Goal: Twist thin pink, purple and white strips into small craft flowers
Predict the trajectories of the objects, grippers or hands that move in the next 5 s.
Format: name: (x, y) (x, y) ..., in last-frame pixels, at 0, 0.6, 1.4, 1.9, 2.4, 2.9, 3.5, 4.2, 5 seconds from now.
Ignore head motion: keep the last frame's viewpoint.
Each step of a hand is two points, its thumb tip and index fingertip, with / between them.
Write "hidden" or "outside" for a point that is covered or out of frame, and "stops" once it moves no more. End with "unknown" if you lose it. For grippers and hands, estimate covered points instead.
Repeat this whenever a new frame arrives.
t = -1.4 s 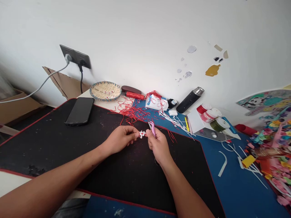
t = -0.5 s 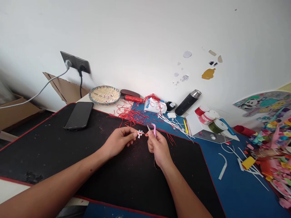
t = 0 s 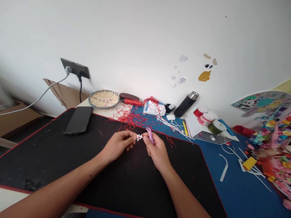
left hand: (140, 137)/(137, 141) (142, 137)/(138, 142) (142, 140)/(139, 144) (142, 140)/(138, 145) (143, 140)/(138, 144) (141, 142)/(139, 140) stops
right hand: (144, 136)/(142, 136) (142, 137)/(142, 140) (141, 139)/(140, 141) stops

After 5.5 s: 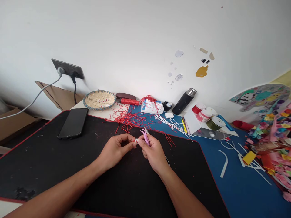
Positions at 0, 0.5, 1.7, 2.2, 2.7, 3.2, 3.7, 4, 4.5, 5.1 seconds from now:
left hand: (137, 143)/(136, 145) (137, 141)/(136, 144) (138, 139)/(135, 139) (137, 140)/(135, 140) (137, 141)/(134, 143) (136, 139)/(134, 141) (134, 138)/(131, 145) (134, 138)/(130, 145) (136, 136)/(132, 143) (135, 139)/(132, 145)

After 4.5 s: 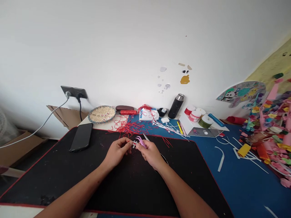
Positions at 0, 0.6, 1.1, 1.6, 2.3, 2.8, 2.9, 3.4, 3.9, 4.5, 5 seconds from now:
left hand: (135, 141)/(133, 147) (135, 144)/(133, 150) (139, 145)/(137, 147) (138, 146)/(136, 146) (140, 151)/(139, 153) (139, 149)/(139, 148) (139, 148)/(138, 148) (135, 142)/(133, 140) (136, 143)/(134, 141) (137, 144)/(135, 141) (136, 143)/(135, 139)
right hand: (136, 143)/(138, 149) (137, 143)/(140, 149) (139, 142)/(141, 148) (138, 143)/(138, 146) (136, 146)/(136, 148) (135, 147)/(135, 150) (136, 147)/(135, 150) (136, 144)/(136, 146) (137, 144)/(140, 150) (138, 143)/(138, 148) (141, 140)/(139, 144)

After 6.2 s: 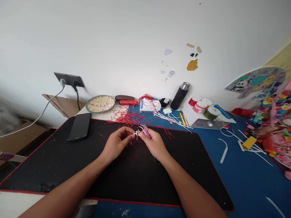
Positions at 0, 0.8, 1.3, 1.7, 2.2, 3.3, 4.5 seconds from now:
small white and red cord flower: (137, 133) (137, 134) (137, 134) (137, 135) (136, 135) (136, 137) (127, 127)
left hand: (136, 135)/(134, 134) (135, 135)/(134, 136) (135, 135)/(134, 137) (137, 134)/(137, 131) (138, 137)/(137, 134) (139, 140)/(138, 137) (131, 128)/(126, 127)
right hand: (140, 133)/(141, 138) (139, 133)/(140, 139) (139, 133)/(140, 137) (139, 133)/(140, 138) (139, 133)/(141, 139) (138, 135)/(140, 140) (139, 132)/(137, 132)

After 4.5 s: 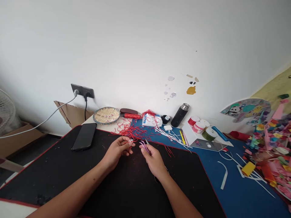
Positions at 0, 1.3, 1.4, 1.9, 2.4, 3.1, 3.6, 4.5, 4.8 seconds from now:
small white and red cord flower: (131, 141) (130, 140) (130, 141) (130, 140) (126, 136) (122, 135) (125, 138) (123, 136) (123, 136)
pink curved tweezers: (145, 148) (140, 155) stops
black-handled metal scissors: (148, 143) (155, 157) (155, 157) (156, 159) (146, 158) (137, 153) stops
left hand: (135, 142)/(130, 141) (133, 141)/(128, 140) (133, 141)/(128, 140) (133, 141)/(128, 140) (128, 138)/(125, 137) (124, 135)/(120, 135) (127, 136)/(122, 136) (130, 138)/(125, 137) (131, 138)/(125, 137)
right hand: (141, 147)/(139, 147) (157, 168)/(154, 159) (159, 172)/(156, 163) (156, 173)/(154, 161) (142, 172)/(143, 161) (137, 171)/(135, 155) (138, 174)/(136, 156) (139, 174)/(136, 159) (140, 175)/(135, 159)

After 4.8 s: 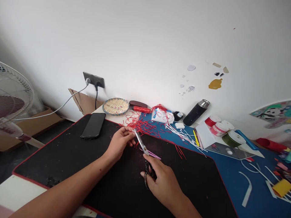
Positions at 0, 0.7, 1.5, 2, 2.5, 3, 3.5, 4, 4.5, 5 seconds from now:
small white and red cord flower: (131, 130) (131, 131) (135, 135) (149, 152) (150, 156) (149, 159) (149, 159) (147, 160) (151, 154) (150, 152)
black-handled metal scissors: (145, 151) (146, 152) (153, 149) (159, 144) (156, 147) (155, 148) (155, 148) (152, 150) (156, 148) (156, 148)
left hand: (139, 133)/(133, 131) (139, 133)/(133, 132) (141, 134)/(135, 132) (150, 149)/(150, 148) (152, 154)/(147, 155) (152, 152)/(149, 155) (151, 155)/(149, 155) (152, 154)/(150, 153) (153, 159)/(152, 156) (152, 155)/(151, 152)
right hand: (146, 173)/(142, 156) (146, 174)/(141, 157) (148, 162)/(148, 150) (156, 152)/(153, 152) (153, 155)/(151, 157) (151, 156)/(151, 159) (151, 156)/(150, 157) (148, 159)/(149, 161) (153, 155)/(152, 157) (153, 155)/(151, 156)

